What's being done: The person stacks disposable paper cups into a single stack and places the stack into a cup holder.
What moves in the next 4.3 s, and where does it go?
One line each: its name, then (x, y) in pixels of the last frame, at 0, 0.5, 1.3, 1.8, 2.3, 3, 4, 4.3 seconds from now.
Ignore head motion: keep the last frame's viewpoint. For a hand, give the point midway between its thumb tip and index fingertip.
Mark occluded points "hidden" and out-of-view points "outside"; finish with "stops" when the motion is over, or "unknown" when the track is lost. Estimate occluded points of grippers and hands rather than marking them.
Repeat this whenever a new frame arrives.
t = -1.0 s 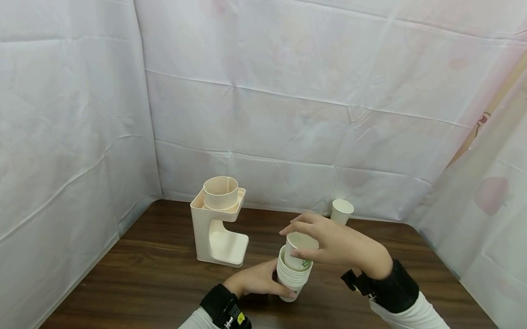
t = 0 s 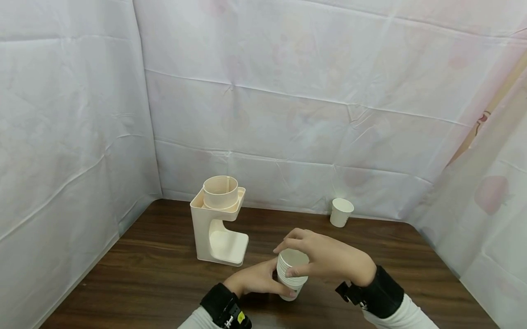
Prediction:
right hand: (280, 267) (280, 268) (283, 264) (296, 259) (309, 251) (323, 230) (335, 210) (335, 207)

